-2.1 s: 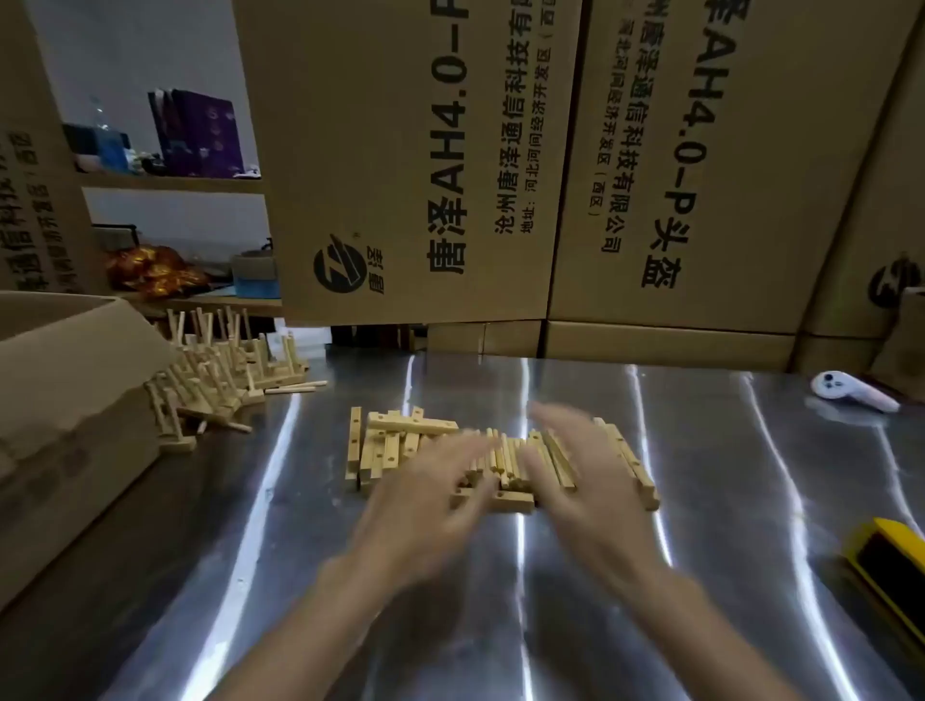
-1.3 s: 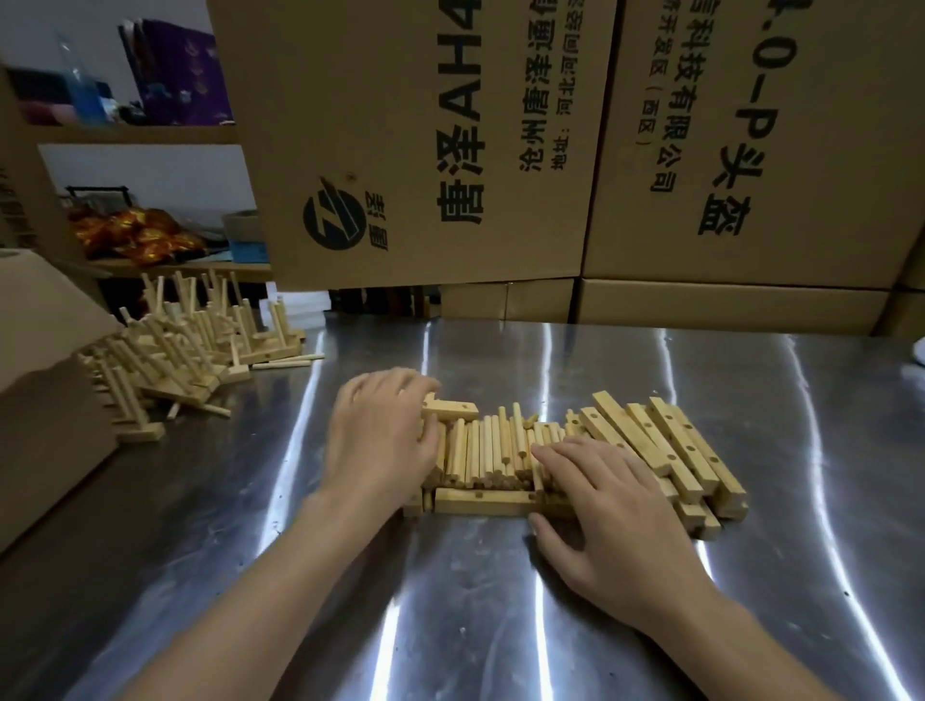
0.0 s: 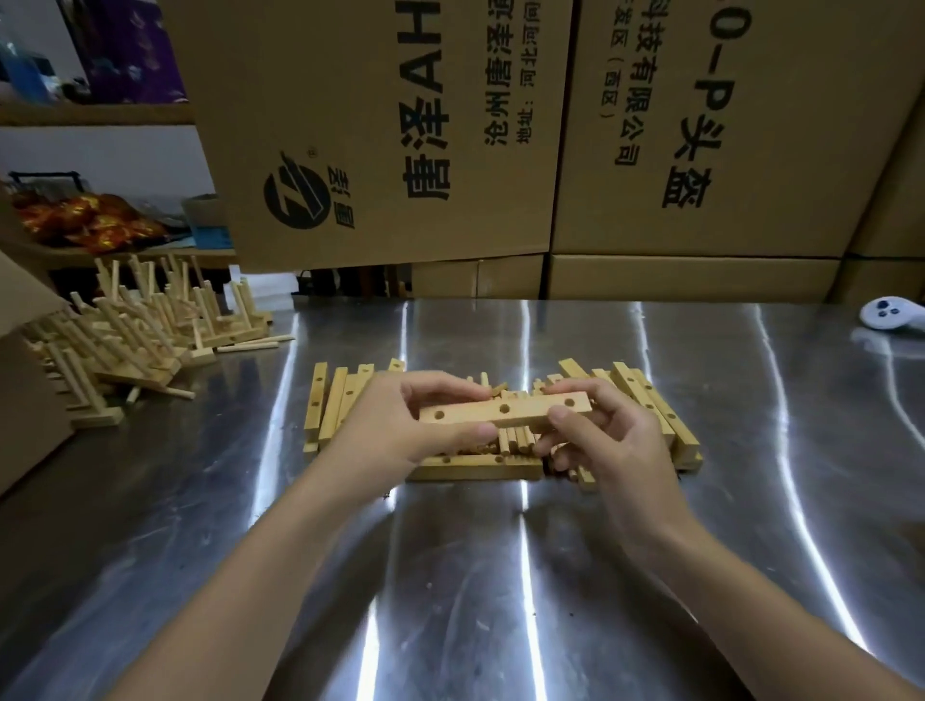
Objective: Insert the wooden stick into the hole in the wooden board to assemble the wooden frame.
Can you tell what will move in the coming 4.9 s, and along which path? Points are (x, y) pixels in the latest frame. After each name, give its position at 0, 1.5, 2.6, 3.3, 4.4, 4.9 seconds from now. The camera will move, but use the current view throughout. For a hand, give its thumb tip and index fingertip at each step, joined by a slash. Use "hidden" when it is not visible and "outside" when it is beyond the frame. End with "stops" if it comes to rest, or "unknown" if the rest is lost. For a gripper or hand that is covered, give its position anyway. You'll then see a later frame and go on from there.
wooden board with holes: (504, 411) (493, 507) (493, 507) (518, 508) stops
pale wooden stick: hidden (445, 367) (539, 379) (557, 462) stops
left hand: (496, 433)/(494, 393) (427, 363)/(426, 345) (483, 402)/(488, 381) (524, 506)/(535, 481) stops
right hand: (552, 408)/(546, 396) (539, 443)/(533, 428) (593, 383)/(578, 360) (563, 426)/(549, 427) (552, 455)/(543, 431) (541, 459)/(560, 454)

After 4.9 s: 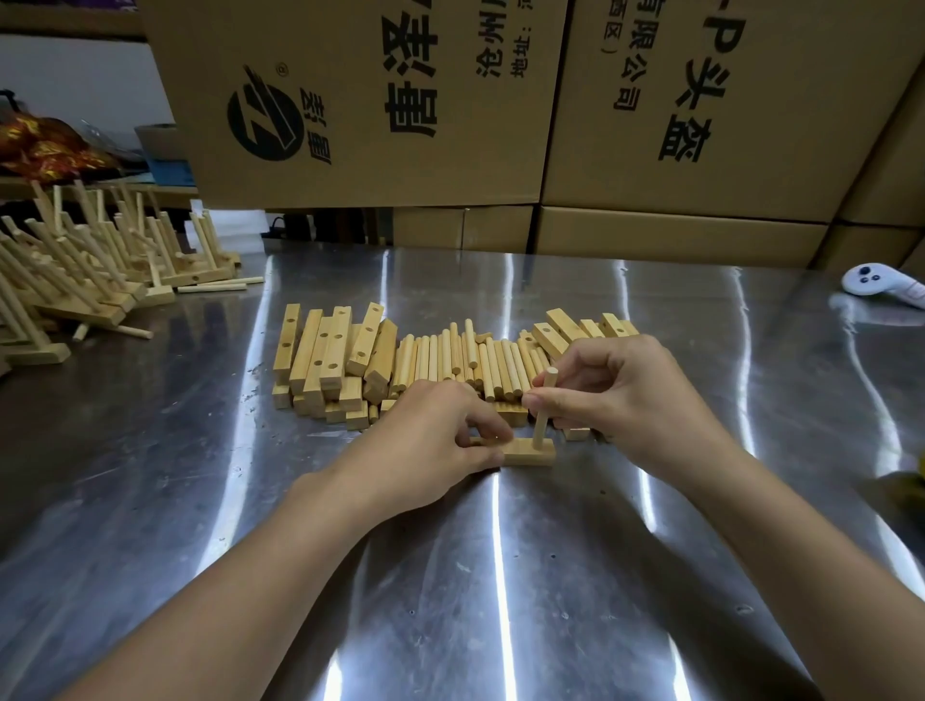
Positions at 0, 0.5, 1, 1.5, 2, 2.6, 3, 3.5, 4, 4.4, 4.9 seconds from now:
wooden board with holes: (506, 452) (507, 452) (478, 448) (478, 448) (478, 448) (510, 449) (511, 447) (504, 453) stops
pale wooden stick: (543, 408) (543, 405) (544, 407) (544, 407) (544, 407) (548, 411) (463, 340) (449, 412) stops
pale wooden stick: hidden hidden hidden hidden (505, 296) (648, 280) (638, 287) (561, 329) (530, 325) (526, 309) (519, 375)
left hand: (508, 448)/(520, 430) (508, 449)/(520, 429) (479, 366)/(477, 349) (455, 363)/(450, 343) (440, 293)/(449, 285) (538, 393)/(560, 377) (474, 338)/(467, 329) (463, 411)/(447, 400) (500, 348)/(500, 329) (476, 329)/(473, 297) (478, 435)/(484, 368)
right hand: (530, 401)/(549, 397) (527, 406)/(555, 403) (574, 312)/(572, 334) (583, 324)/(576, 351) (538, 338)/(551, 301) (674, 269)/(653, 279) (663, 273)/(640, 284) (573, 324)/(562, 319) (566, 321)/(539, 312) (574, 324)/(563, 303) (524, 369)/(515, 374)

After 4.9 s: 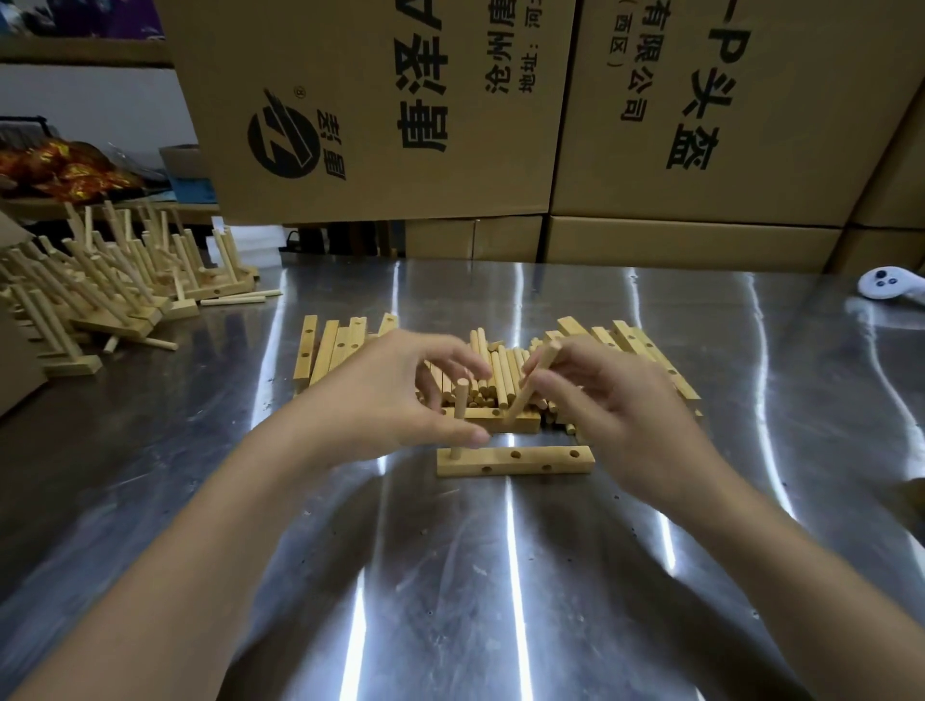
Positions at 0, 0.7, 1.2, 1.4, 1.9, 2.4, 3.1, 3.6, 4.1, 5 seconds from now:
wooden board with holes: (515, 461) (511, 462) (510, 463) (510, 462) (511, 459) (511, 457) (478, 441) (469, 442) stops
pale wooden stick: (460, 416) (459, 418) (459, 419) (459, 419) (460, 419) (461, 417) (421, 394) (411, 392) (411, 393) (413, 403)
pale wooden stick: (532, 382) (520, 417) (520, 417) (521, 417) (524, 415) (522, 412) (482, 400) stops
pale wooden stick: hidden hidden hidden hidden hidden hidden hidden hidden (541, 369) (524, 323)
left hand: (493, 441)/(497, 375) (474, 449)/(476, 445) (475, 448)/(476, 446) (475, 448)/(476, 444) (475, 450)/(476, 445) (472, 447)/(475, 442) (435, 422)/(437, 411) (425, 424)/(428, 415) (443, 423)/(429, 411) (468, 333)/(473, 314)
right hand: (537, 376)/(528, 380) (518, 407)/(522, 416) (518, 398)/(508, 383) (511, 401)/(510, 387) (519, 415)/(523, 398) (518, 406)/(508, 380) (595, 327)/(585, 348) (532, 418)/(540, 386) (553, 384)/(560, 378) (591, 332)/(577, 307)

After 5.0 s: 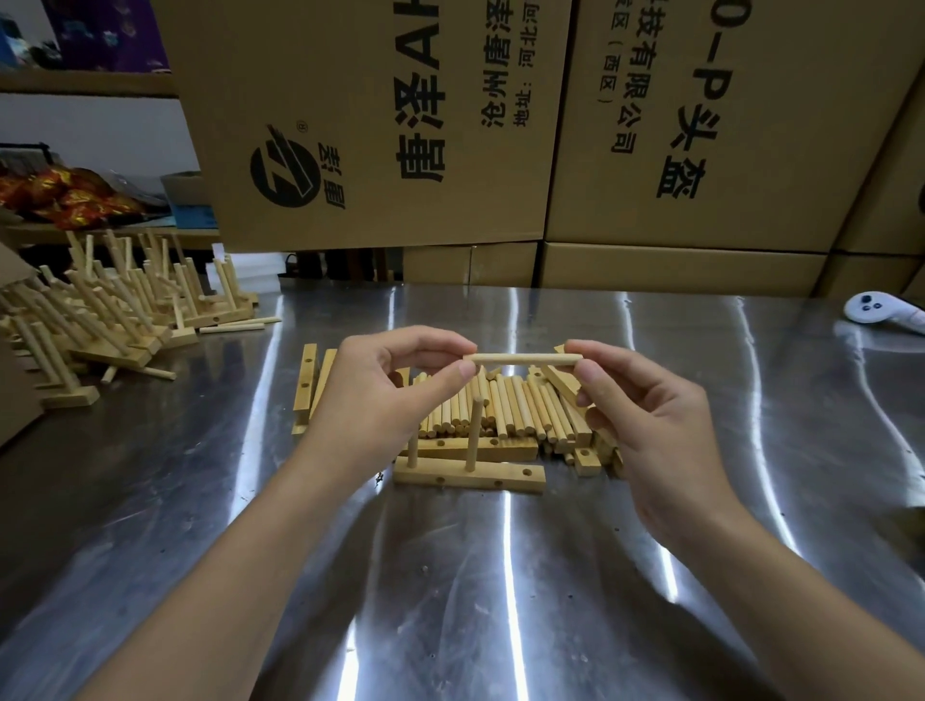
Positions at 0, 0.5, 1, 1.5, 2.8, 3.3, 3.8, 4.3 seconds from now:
pale wooden stick: (523, 358) (523, 355) (525, 358) (526, 359) (535, 436) stops
left hand: (468, 369)/(473, 350) (464, 368)/(467, 348) (475, 370)/(476, 347) (466, 370)/(474, 341) (488, 417)/(495, 399) stops
right hand: (588, 368)/(574, 342) (589, 367)/(574, 353) (589, 364)/(582, 343) (581, 369)/(576, 347) (542, 420)/(528, 425) (538, 424)/(527, 428) (520, 430)/(512, 406) (520, 435)/(521, 410)

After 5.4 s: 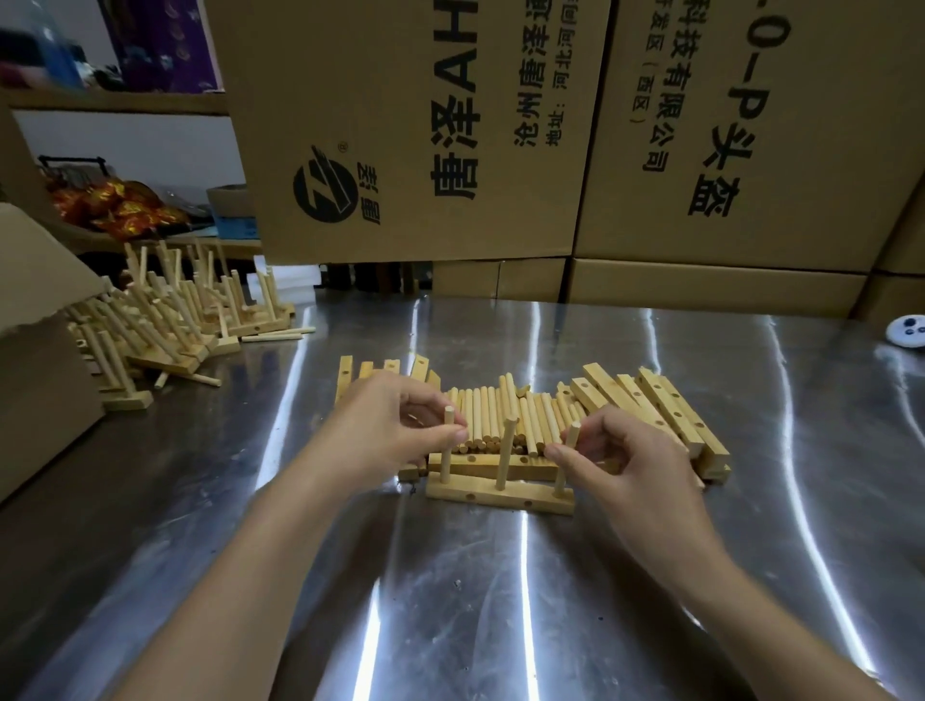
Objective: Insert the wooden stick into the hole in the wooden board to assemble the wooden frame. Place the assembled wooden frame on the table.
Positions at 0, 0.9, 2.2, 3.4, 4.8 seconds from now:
wooden board with holes: (500, 493) hidden hidden (448, 316) (448, 316)
pale wooden stick: (447, 444) hidden (419, 287) stops
pale wooden stick: (506, 452) hidden (448, 288) stops
pale wooden stick: (567, 458) hidden (476, 291) stops
wooden board with holes: (597, 400) (597, 400) (597, 400) (613, 421) (518, 511)

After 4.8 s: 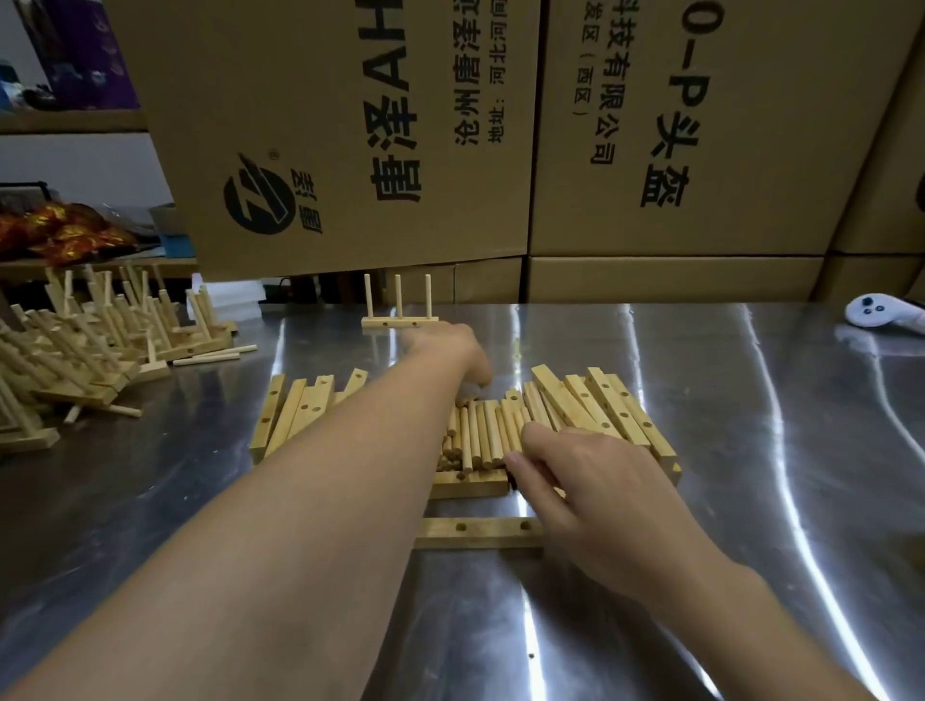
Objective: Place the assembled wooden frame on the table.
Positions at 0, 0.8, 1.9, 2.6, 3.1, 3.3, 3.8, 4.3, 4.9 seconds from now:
wooden board with holes: (470, 532) (470, 532) (470, 532) (483, 524) (472, 515) stops
darker wooden stick: hidden (439, 418) (407, 452) (516, 466) (510, 479) (505, 479) stops
left hand: (475, 373)/(457, 364) (432, 360)/(463, 353) (378, 412)/(401, 388) (455, 532)/(466, 509) (449, 524)/(457, 502) stops
right hand: (509, 458)/(547, 486) (514, 432)/(533, 477) (439, 498)/(445, 542) (528, 423)/(518, 434) (521, 443)/(511, 452) (516, 450)/(504, 456) (526, 450)/(517, 459) (504, 469)/(500, 442) (484, 466)/(486, 462)

